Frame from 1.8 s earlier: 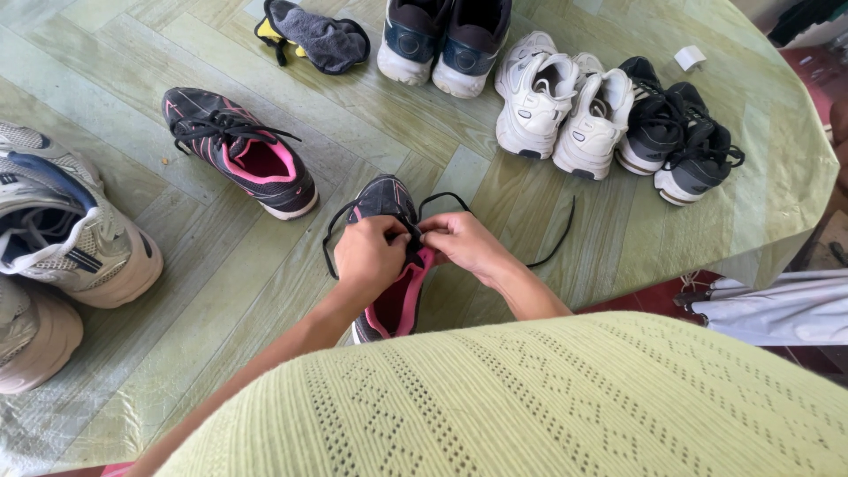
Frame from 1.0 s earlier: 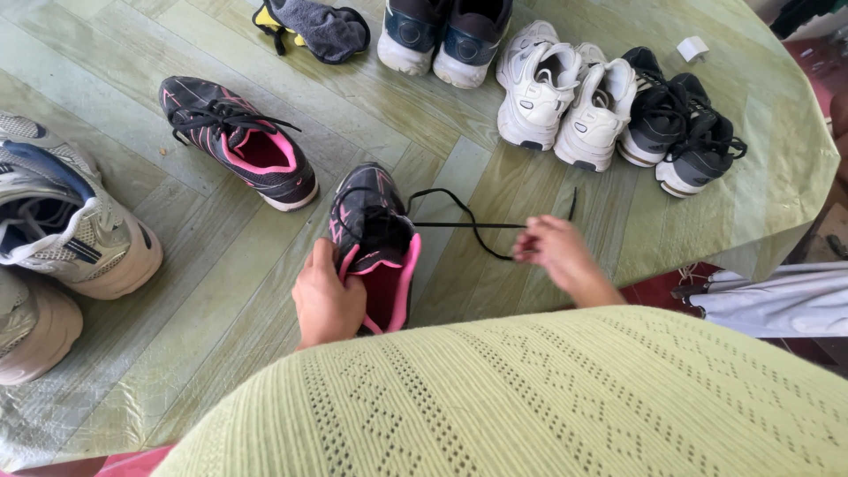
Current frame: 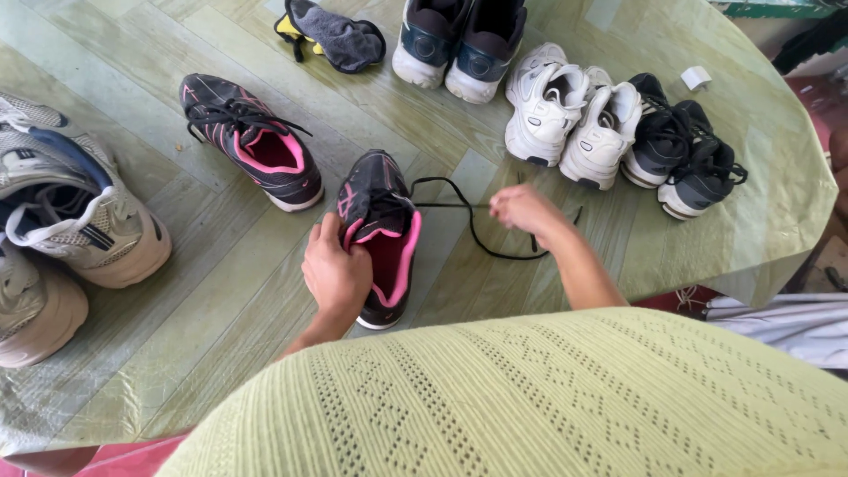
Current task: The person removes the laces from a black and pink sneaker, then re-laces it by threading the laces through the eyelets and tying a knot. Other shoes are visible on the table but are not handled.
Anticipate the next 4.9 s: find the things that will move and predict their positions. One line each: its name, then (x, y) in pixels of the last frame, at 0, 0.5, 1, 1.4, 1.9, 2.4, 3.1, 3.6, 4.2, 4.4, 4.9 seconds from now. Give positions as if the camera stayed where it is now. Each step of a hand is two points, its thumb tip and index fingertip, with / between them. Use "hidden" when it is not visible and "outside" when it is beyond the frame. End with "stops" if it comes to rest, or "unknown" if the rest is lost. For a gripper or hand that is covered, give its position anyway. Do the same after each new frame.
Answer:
black shoelace: (469, 208) (455, 237) (441, 234) (450, 255) (443, 243) (465, 226) (464, 226) (465, 225) (467, 241) (469, 240) (466, 198)
left hand: (349, 242)/(346, 231) (373, 240)/(359, 204) (372, 239)/(344, 202) (372, 240)/(358, 204) (377, 242)/(368, 200) (356, 237)/(340, 193) (378, 245)/(371, 187) (382, 248)/(374, 206) (379, 249)/(366, 220) (412, 245)/(397, 209) (502, 342)/(513, 335)
right hand: (491, 201)/(489, 212) (391, 198)/(397, 200) (425, 206)/(424, 216) (398, 207)/(403, 198) (406, 195)/(405, 205) (419, 230)/(416, 184) (398, 222)/(386, 206) (400, 219)/(388, 202) (549, 193)/(565, 193) (559, 227)/(580, 238) (548, 93)/(545, 87)

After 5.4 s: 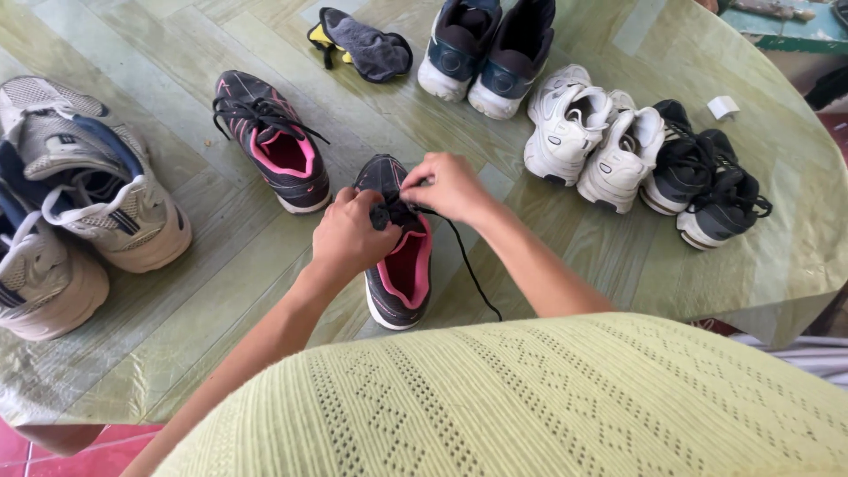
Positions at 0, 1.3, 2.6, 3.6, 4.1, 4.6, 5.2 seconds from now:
black and pink sneaker: (395, 242) (402, 220) (412, 217) (416, 214) (417, 215) (410, 217) (419, 224)
black shoelace: (444, 223) (483, 200) (472, 189) (490, 190) (492, 194) (485, 239) (439, 209)
left hand: (397, 228)/(380, 199) (405, 222)/(406, 220) (414, 224)/(417, 220) (409, 213)/(416, 213) (410, 212)/(417, 214) (412, 218)/(420, 215) (422, 227)/(420, 220)
right hand: (405, 198)/(407, 186) (429, 208)/(427, 212) (439, 210)/(442, 212) (442, 208)/(447, 207) (437, 208)/(440, 205) (423, 207)/(425, 198) (398, 84)/(393, 102)

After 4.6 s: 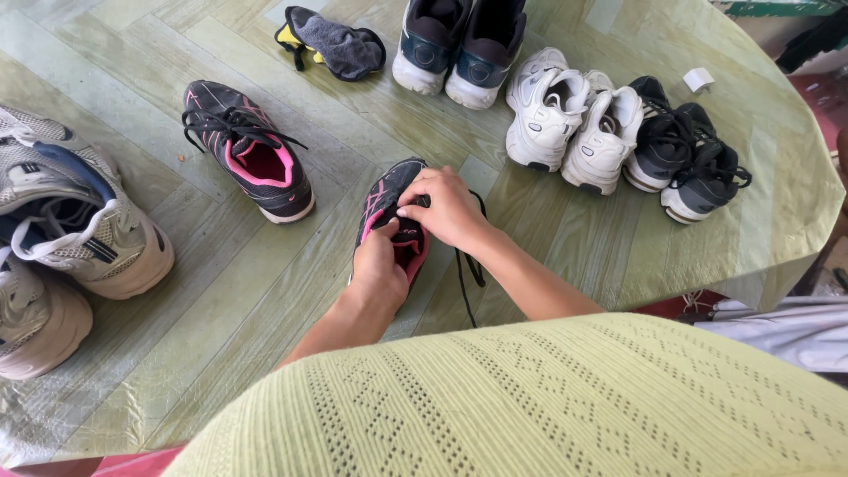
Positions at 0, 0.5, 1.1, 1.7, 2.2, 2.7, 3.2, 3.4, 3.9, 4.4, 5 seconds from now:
black and pink sneaker: (394, 221) (404, 227) (394, 248) (394, 243) (397, 244) (409, 256) (397, 251) (386, 254) (396, 261) (380, 270) (377, 267)
black shoelace: (470, 238) (420, 213) (397, 213) (411, 208) (399, 203) (425, 217) (414, 217) (405, 221) (376, 220) (421, 198) (434, 235)
left hand: (396, 221)/(404, 217) (407, 229)/(405, 222) (344, 242)/(355, 250) (392, 207)/(389, 203) (386, 213)/(379, 214) (395, 223)/(396, 211) (381, 220)/(384, 216) (379, 209)/(376, 215) (316, 207)/(295, 199) (327, 210)/(321, 215) (377, 262)/(362, 226)
right hand: (405, 210)/(407, 201) (367, 89)/(364, 107) (386, 7)/(365, 14) (422, 216)/(426, 229) (419, 204)/(420, 199) (406, 204)/(400, 200) (408, 205)/(403, 209) (406, 203)/(401, 210) (406, 253)/(389, 217) (459, 182)/(453, 186) (396, 155)/(407, 126)

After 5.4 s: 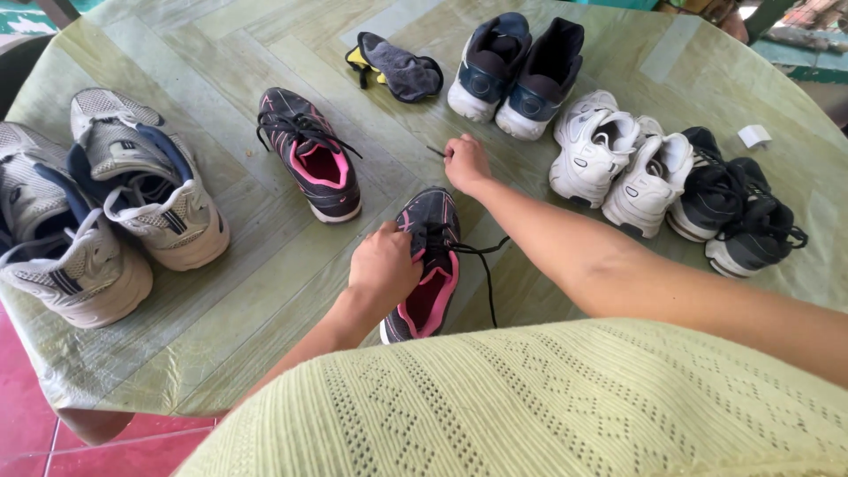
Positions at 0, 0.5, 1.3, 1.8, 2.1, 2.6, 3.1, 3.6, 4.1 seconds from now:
black shoelace: (474, 250) (501, 262) (496, 255) (433, 230) (434, 235) (343, 261) (432, 240) (407, 245) (432, 234)
left hand: (417, 266)/(403, 253) (403, 240)/(396, 251) (409, 230)/(402, 238) (411, 229)/(409, 231) (389, 236)/(384, 240) (128, 337)/(94, 346) (425, 234)/(408, 241) (388, 242)/(380, 257) (420, 235)/(406, 239)
right hand: (443, 152)/(445, 147) (422, 234)/(426, 235) (419, 247)/(421, 243) (422, 206)/(434, 188) (411, 210)/(419, 201) (430, 209)/(435, 198) (446, 240)/(458, 255) (477, 235)/(479, 246) (470, 224)/(474, 231)

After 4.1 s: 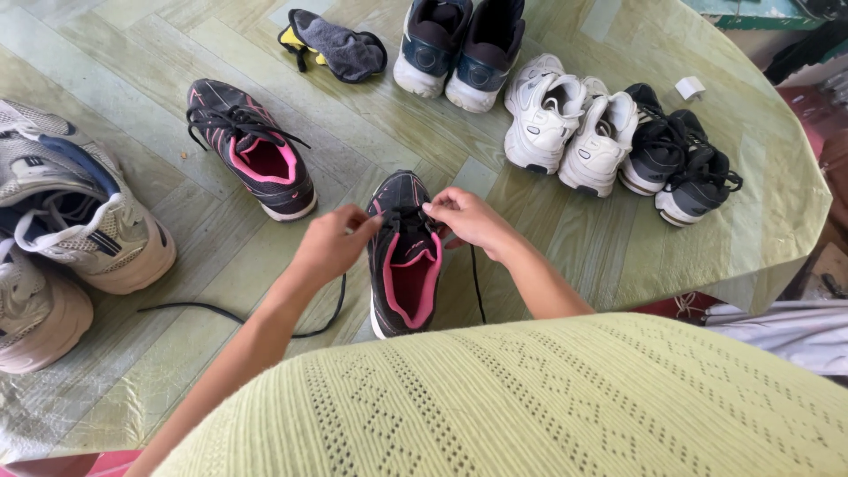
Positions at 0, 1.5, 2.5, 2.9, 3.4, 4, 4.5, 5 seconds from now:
black shoelace: (391, 220) (392, 227) (399, 229) (383, 250) (406, 231) (402, 239) (382, 239) (348, 207)
left hand: (378, 222)/(364, 228) (379, 238)/(370, 238) (390, 265)/(378, 231) (386, 261)/(381, 243) (388, 244)/(387, 238) (403, 247)/(390, 230) (353, 249)/(342, 252) (82, 84)/(153, 83)
right hand: (428, 205)/(434, 212) (435, 219)/(437, 218) (425, 262)/(421, 258) (426, 284)/(424, 270) (432, 223)/(422, 213) (425, 249)/(422, 241) (434, 228)/(450, 235) (435, 239)/(437, 243)

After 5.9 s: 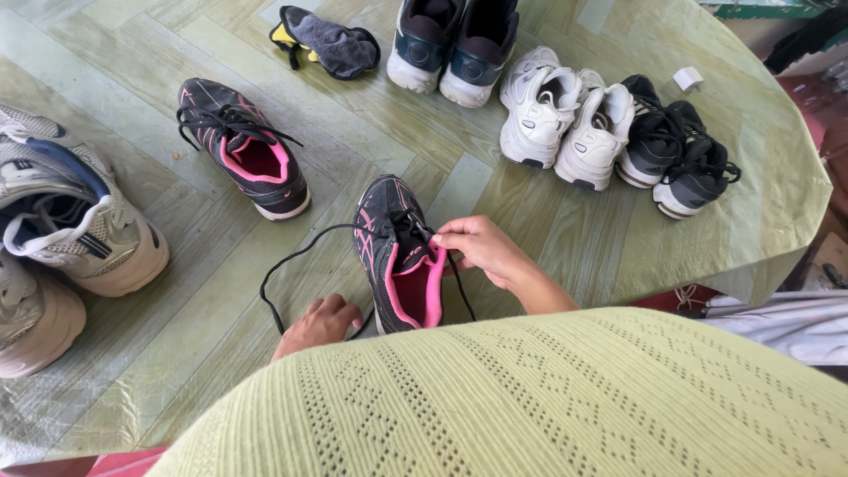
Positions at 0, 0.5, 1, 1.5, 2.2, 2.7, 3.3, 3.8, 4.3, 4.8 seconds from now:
black and pink sneaker: (399, 253) (398, 254) (400, 255) (380, 248) (362, 234) (371, 252) (373, 258) stops
black shoelace: (318, 238) (354, 228) (379, 226) (359, 221) (340, 206) (346, 231) (356, 235) (394, 222) (420, 201) (407, 239)
left hand: (364, 351)/(356, 328) (342, 255)/(337, 248) (366, 221)/(361, 212) (351, 227)/(343, 216) (308, 214)/(288, 182) (362, 248)/(350, 226) (358, 254)/(341, 224) (354, 260)/(340, 231) (353, 262)/(342, 235) (359, 264)/(349, 238)
right hand: (437, 237)/(432, 243) (434, 238)/(428, 246) (432, 239)/(428, 246) (409, 230)/(408, 238) (393, 203)/(397, 214) (382, 225)/(376, 222) (375, 234)/(371, 222) (422, 155)/(426, 156) (465, 142)/(473, 145) (393, 211)/(399, 213)

